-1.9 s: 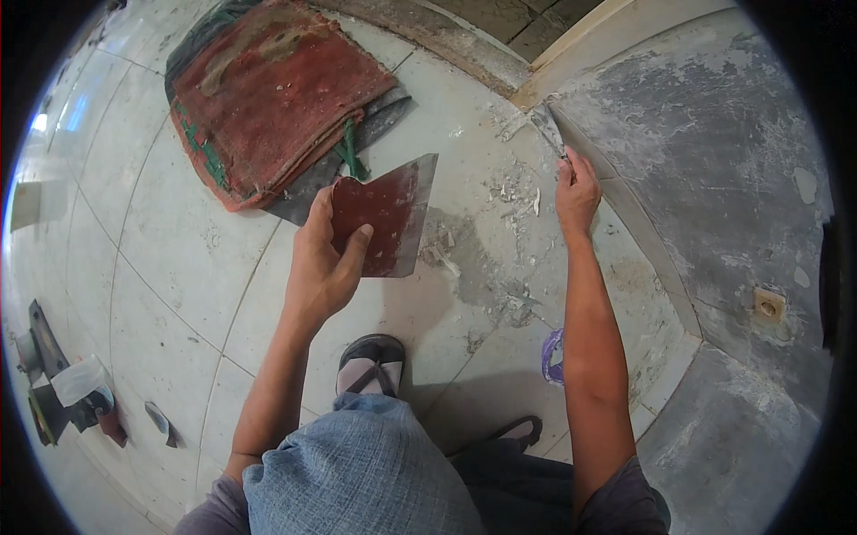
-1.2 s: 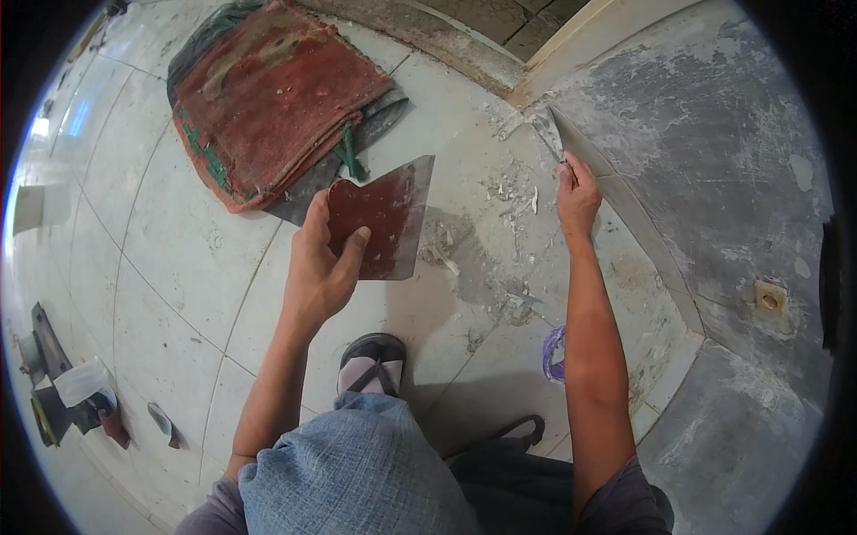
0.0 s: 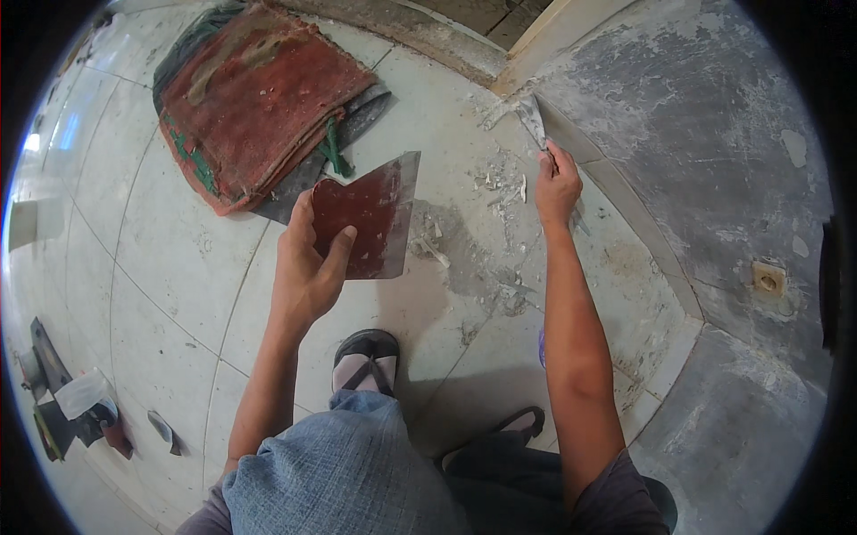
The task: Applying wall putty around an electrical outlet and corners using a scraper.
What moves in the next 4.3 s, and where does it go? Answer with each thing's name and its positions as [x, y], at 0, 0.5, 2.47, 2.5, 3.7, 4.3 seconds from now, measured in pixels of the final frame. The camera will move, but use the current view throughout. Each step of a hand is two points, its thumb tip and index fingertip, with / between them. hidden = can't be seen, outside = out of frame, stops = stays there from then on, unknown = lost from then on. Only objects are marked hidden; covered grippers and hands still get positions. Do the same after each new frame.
red plastic scraper: [366, 221] [365, 221] [370, 233] [371, 233] [349, 224] [347, 221]
metal putty knife: [537, 127] [536, 125] [523, 120] [525, 120] [513, 122] [492, 110]
left hand: [348, 227]/[334, 191] [349, 229]/[333, 191] [350, 232]/[335, 195] [350, 232]/[335, 195] [328, 228]/[307, 184] [323, 225]/[300, 180]
right hand: [545, 156]/[550, 144] [545, 153]/[549, 141] [528, 153]/[533, 138] [530, 152]/[536, 138] [484, 161]/[506, 143] [477, 148]/[490, 125]

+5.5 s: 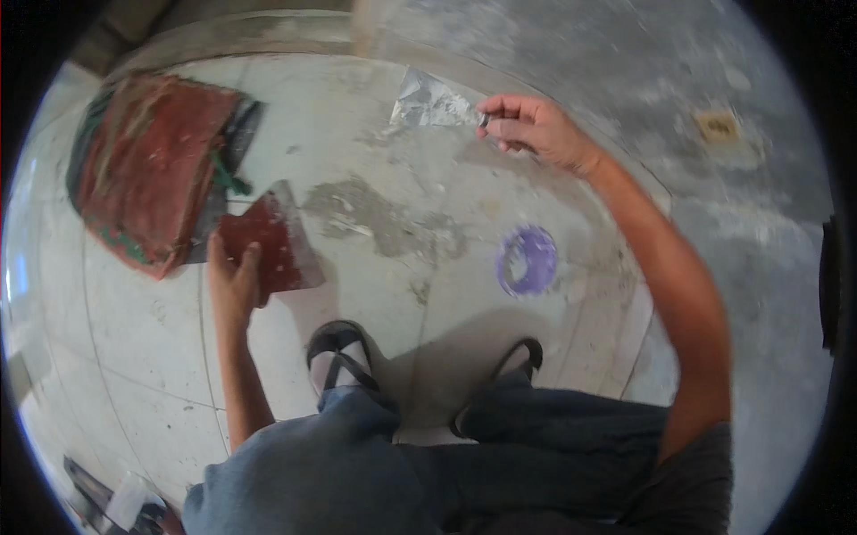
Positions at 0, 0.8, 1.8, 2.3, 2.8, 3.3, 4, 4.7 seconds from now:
metal putty knife: [449, 108] [550, 254] [508, 232] [517, 220] [495, 218] [489, 216] [504, 134] [419, 104]
purple putty bowl: [526, 261] [530, 264] [513, 236] [504, 206] [499, 187] [493, 178] [387, 183] [283, 166]
left hand: [260, 243]/[243, 222] [478, 276]/[468, 266] [463, 237]/[467, 222] [451, 224]/[442, 193] [455, 224]/[440, 202] [446, 220]/[433, 201] [366, 225]/[347, 207] [296, 217]/[280, 205]
right hand: [500, 130]/[481, 115] [570, 275]/[567, 262] [535, 258]/[529, 245] [546, 248]/[542, 233] [512, 257]/[511, 241] [509, 246]/[492, 230] [530, 170]/[510, 153] [443, 121]/[441, 120]

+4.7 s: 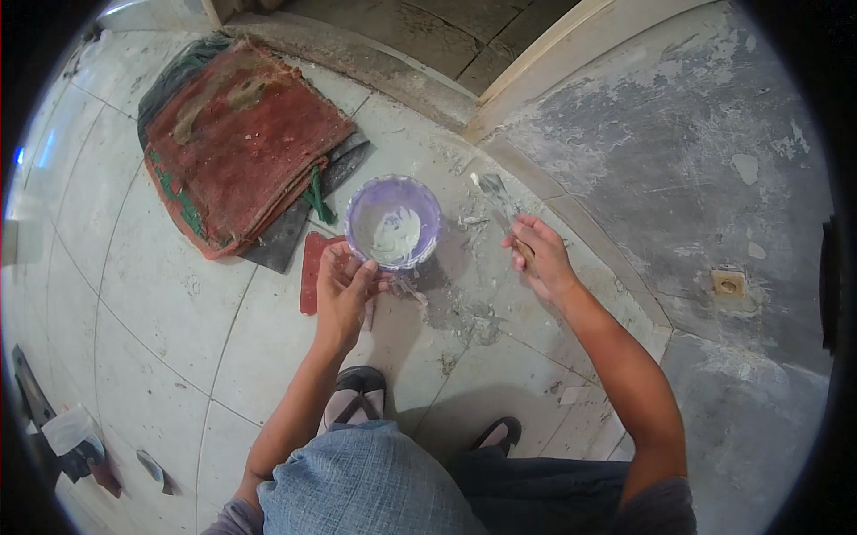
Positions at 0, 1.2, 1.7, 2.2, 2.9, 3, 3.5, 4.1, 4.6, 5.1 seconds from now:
metal putty knife: [502, 203] [496, 216] [507, 182] [490, 150] [490, 146] [490, 147] [505, 150] [489, 149] [493, 147] [504, 146]
purple putty bowl: [394, 223] [395, 231] [394, 235] [393, 236] [395, 236] [395, 236] [396, 238] [399, 240] stops
right hand: [517, 227]/[514, 222] [508, 237]/[500, 214] [545, 193]/[526, 184] [513, 163]/[517, 163] [513, 158]/[518, 159] [513, 158]/[518, 158] [532, 163]/[533, 166] [513, 159]/[516, 161] [510, 153]/[516, 155] [531, 155]/[531, 158]

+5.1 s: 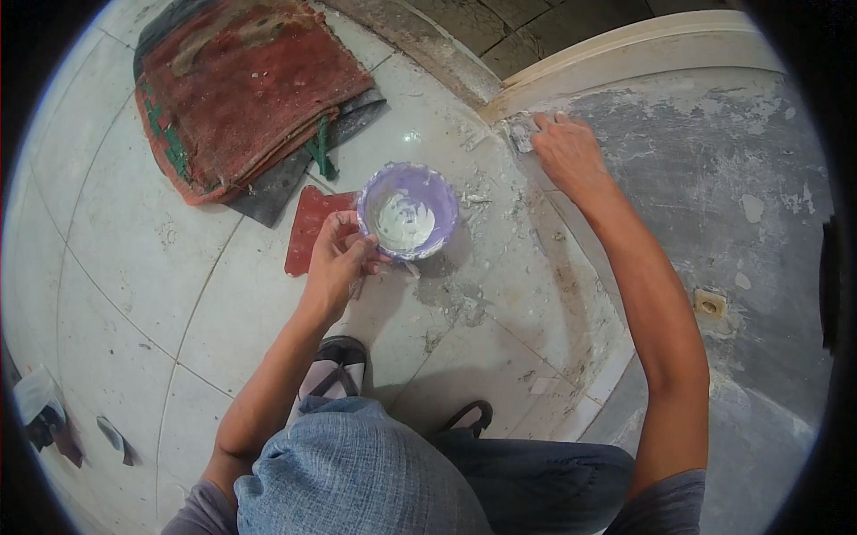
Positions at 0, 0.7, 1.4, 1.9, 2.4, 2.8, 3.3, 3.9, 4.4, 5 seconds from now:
metal putty knife: [524, 132] [513, 141] [512, 132] [515, 138] [517, 136] [523, 138] [541, 195] [528, 231] [501, 236] [486, 245]
purple putty bowl: [408, 211] [406, 212] [406, 213] [411, 216] [408, 215] [412, 216] [413, 201] [436, 209] [456, 220] [455, 224]
left hand: [373, 237]/[366, 220] [373, 237]/[364, 220] [372, 239]/[364, 222] [376, 239]/[368, 223] [374, 240]/[365, 223] [376, 241]/[368, 225] [380, 231]/[369, 212] [401, 241]/[387, 214] [420, 250]/[405, 223] [421, 255]/[409, 230]
right hand: [549, 147]/[548, 150] [538, 152]/[536, 154] [536, 142]/[536, 145] [535, 147]/[536, 151] [541, 146]/[541, 149] [545, 154]/[542, 152] [567, 230]/[553, 212] [559, 263]/[547, 241] [545, 272]/[536, 243] [521, 284]/[512, 257]

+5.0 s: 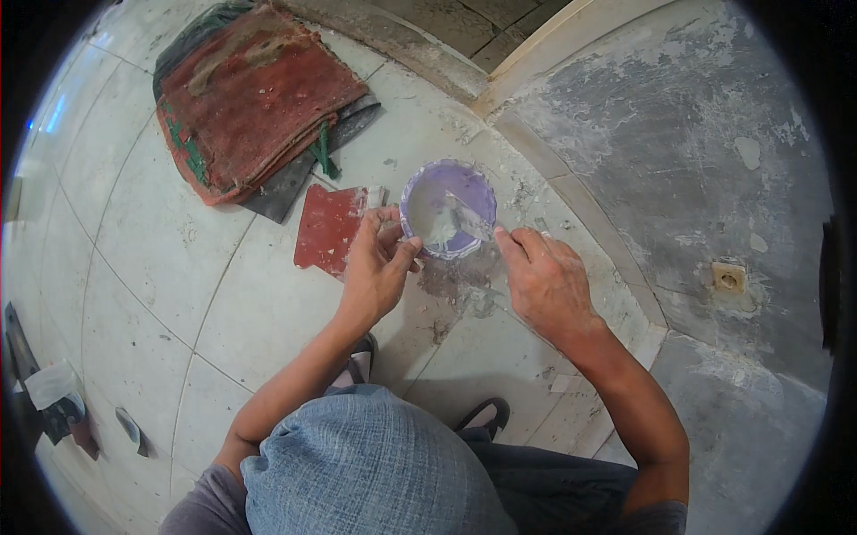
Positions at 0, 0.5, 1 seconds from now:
right hand: [517, 262]/[505, 235] [527, 248]/[518, 226] [509, 247]/[496, 232]

